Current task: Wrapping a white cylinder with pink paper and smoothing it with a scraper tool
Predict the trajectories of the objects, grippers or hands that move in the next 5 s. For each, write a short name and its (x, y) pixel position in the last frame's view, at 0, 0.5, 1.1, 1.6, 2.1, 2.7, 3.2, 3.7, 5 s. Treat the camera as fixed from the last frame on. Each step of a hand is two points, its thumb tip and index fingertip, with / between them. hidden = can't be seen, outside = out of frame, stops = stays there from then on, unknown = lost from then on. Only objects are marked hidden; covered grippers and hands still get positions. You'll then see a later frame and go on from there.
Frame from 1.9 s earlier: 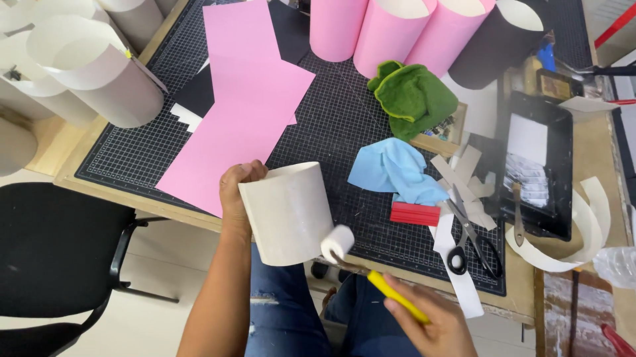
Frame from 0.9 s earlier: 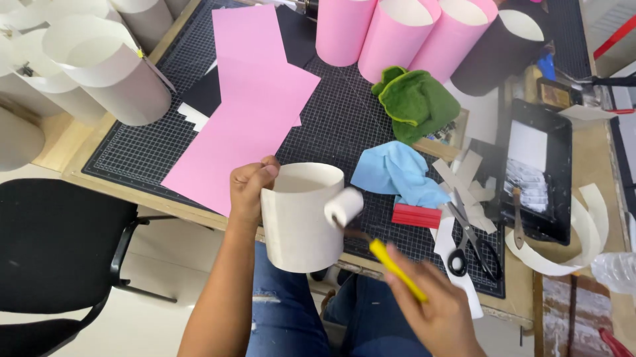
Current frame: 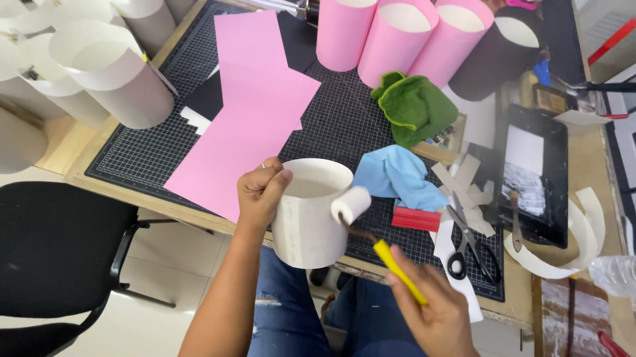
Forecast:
white cardboard cylinder: (310, 214) (320, 222) (303, 200) (299, 191) (313, 195) (318, 198) (312, 189) (307, 186) (296, 206)
small paint roller with yellow handle: (384, 250) (406, 242) (382, 255) (389, 273) (379, 264) (378, 239) (373, 260) (370, 265) (373, 267)
left hand: (287, 172)/(261, 194) (300, 179)/(271, 201) (264, 160)/(248, 191) (257, 155)/(239, 189) (282, 161)/(262, 192) (295, 168)/(274, 200) (283, 158)/(261, 194) (278, 156)/(261, 193) (250, 151)/(231, 183)
right hand: (391, 282)/(396, 248) (407, 278)/(419, 249) (390, 283)/(397, 255) (394, 297)/(401, 271) (385, 286)/(391, 261) (382, 270)/(394, 244) (380, 287)/(387, 261) (377, 286)/(382, 262) (403, 272)/(390, 261)

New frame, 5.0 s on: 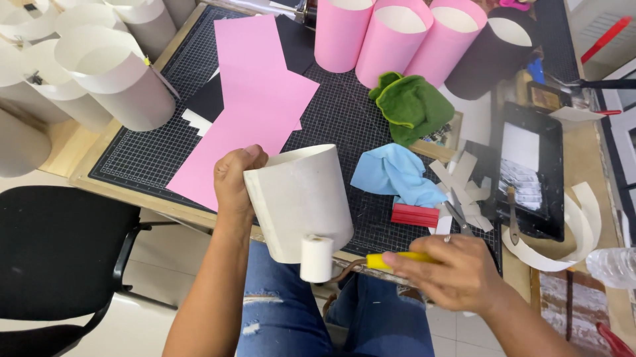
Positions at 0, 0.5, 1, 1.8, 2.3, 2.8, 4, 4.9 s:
white cardboard cylinder: (299, 203) (279, 203) (294, 196) (309, 191) (311, 195) (321, 199) (331, 201) (334, 193)
small paint roller with yellow handle: (376, 262) (389, 270) (387, 278) (389, 259) (380, 270) (369, 241) (373, 220) (377, 250)
left hand: (254, 150)/(236, 181) (229, 153)/(214, 183) (243, 155)/(235, 188) (277, 156)/(262, 191) (280, 157)/(267, 193) (303, 161)/(292, 196) (328, 153)/(317, 184) (322, 141)/(314, 171)
right hand: (405, 266)/(392, 255) (403, 295)/(406, 262) (400, 301)/(404, 266) (396, 287)/(402, 259) (388, 290)/(392, 262) (378, 273)/(382, 246) (379, 250)/(385, 223) (385, 274)/(390, 247)

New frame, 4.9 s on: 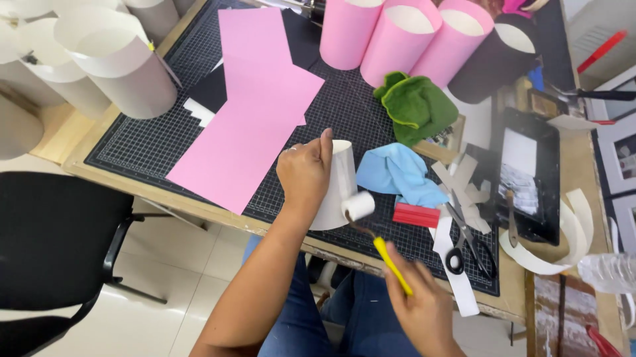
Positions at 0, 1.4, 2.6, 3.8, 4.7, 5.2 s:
white cardboard cylinder: (338, 186) (333, 182) (327, 190) (306, 201) (260, 180) (281, 194)
small paint roller with yellow handle: (380, 244) (381, 241) (371, 194) (362, 215) (378, 271) (359, 213)
left hand: (328, 133)/(318, 164) (320, 124)/(309, 156) (312, 139)/(295, 171) (274, 147)/(257, 179) (185, 125)/(195, 168) (207, 129)/(213, 174)
right hand: (386, 268)/(392, 241) (393, 274)/(397, 244) (375, 227)/(383, 200) (368, 251)/(376, 221) (385, 296)/(395, 261) (368, 254)/(381, 218)

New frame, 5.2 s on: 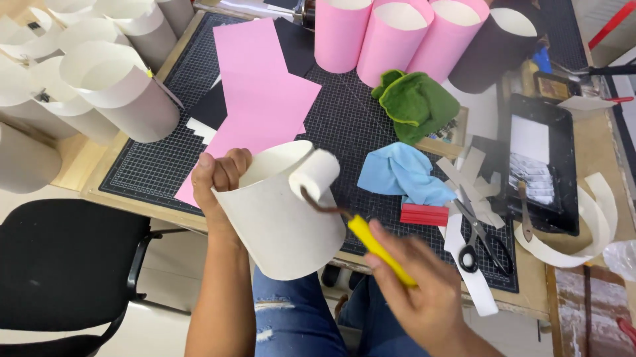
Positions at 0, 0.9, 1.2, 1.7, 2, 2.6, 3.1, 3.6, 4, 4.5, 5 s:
white cardboard cylinder: (282, 211) (274, 217) (281, 225) (256, 205) (275, 218) (287, 211) (274, 206) (238, 195) (168, 222) (88, 260) (100, 258)
small paint roller with yellow handle: (359, 226) (360, 253) (366, 236) (386, 291) (356, 249) (368, 249) (529, 239) (563, 232) (557, 225) stops
pink paper sheet: (251, 134) (251, 134) (251, 134) (251, 134) (251, 134) (251, 134) (251, 134) (251, 134) (251, 134) (157, 162) (64, 202)
left hand: (205, 155)/(216, 197) (205, 159)/(213, 202) (215, 162)/(220, 202) (173, 151)/(192, 196) (198, 156)/(210, 200) (225, 157)/(224, 196) (199, 161)/(203, 194) (161, 180)/(177, 207) (79, 248)/(116, 245) (18, 311)/(31, 284) (52, 299)/(49, 306)
right hand: (371, 267)/(379, 230) (375, 284)/(384, 251) (378, 267)/(390, 233) (397, 313)/(399, 289) (368, 281)/(380, 253) (378, 280)/(389, 252) (524, 265)/(541, 246) (560, 246)/(570, 233) (480, 213)/(488, 202) (224, 232)/(224, 197) (306, 286)/(303, 258)

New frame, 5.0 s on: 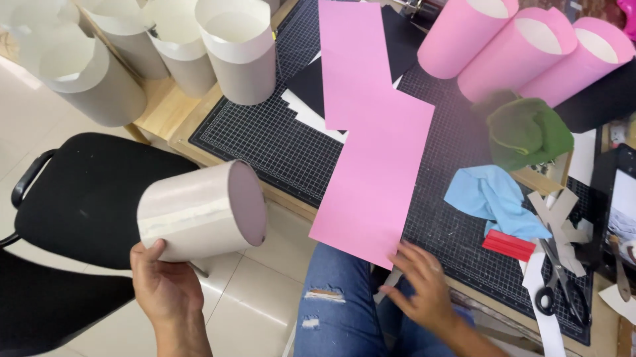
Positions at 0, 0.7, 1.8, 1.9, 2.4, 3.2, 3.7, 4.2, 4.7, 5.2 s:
white cardboard cylinder: (202, 211) (261, 219) (435, 231) (436, 232) (433, 236) (431, 239) (436, 239) (430, 238) (427, 236) (422, 237)
pink paper sheet: (376, 176) (399, 167) (514, 156) (518, 159) (554, 164) (556, 167) (587, 165) (566, 163) (556, 162) (543, 163)
left hand: (159, 243)/(152, 249) (227, 240)/(220, 242) (411, 227)/(386, 201) (413, 228)/(383, 195) (388, 193)/(385, 200) (391, 193)/(389, 201) (391, 194)/(388, 206) (387, 193)/(383, 206) (384, 196)/(376, 209) (381, 198)/(372, 210)
right hand: (384, 284)/(386, 256) (380, 225)/(377, 222) (492, 196)/(486, 187) (491, 198)/(490, 191) (483, 201)/(474, 187) (478, 201)/(472, 193) (482, 197)/(480, 209) (475, 200)/(476, 216) (475, 204)/(478, 217) (471, 208)/(476, 218)

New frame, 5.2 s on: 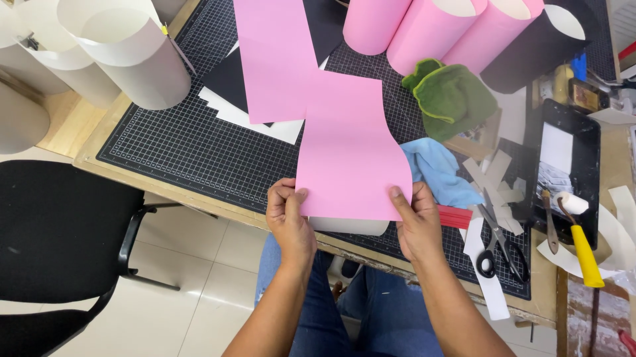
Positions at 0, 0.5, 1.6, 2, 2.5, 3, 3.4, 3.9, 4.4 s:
left hand: (302, 192)/(293, 206) (301, 191)/(294, 204) (302, 187)/(296, 198) (300, 186)/(296, 196) (301, 186)/(299, 194) (308, 194)/(300, 201) (306, 193)/(299, 202) (309, 193)/(300, 201) (330, 194)/(308, 184)

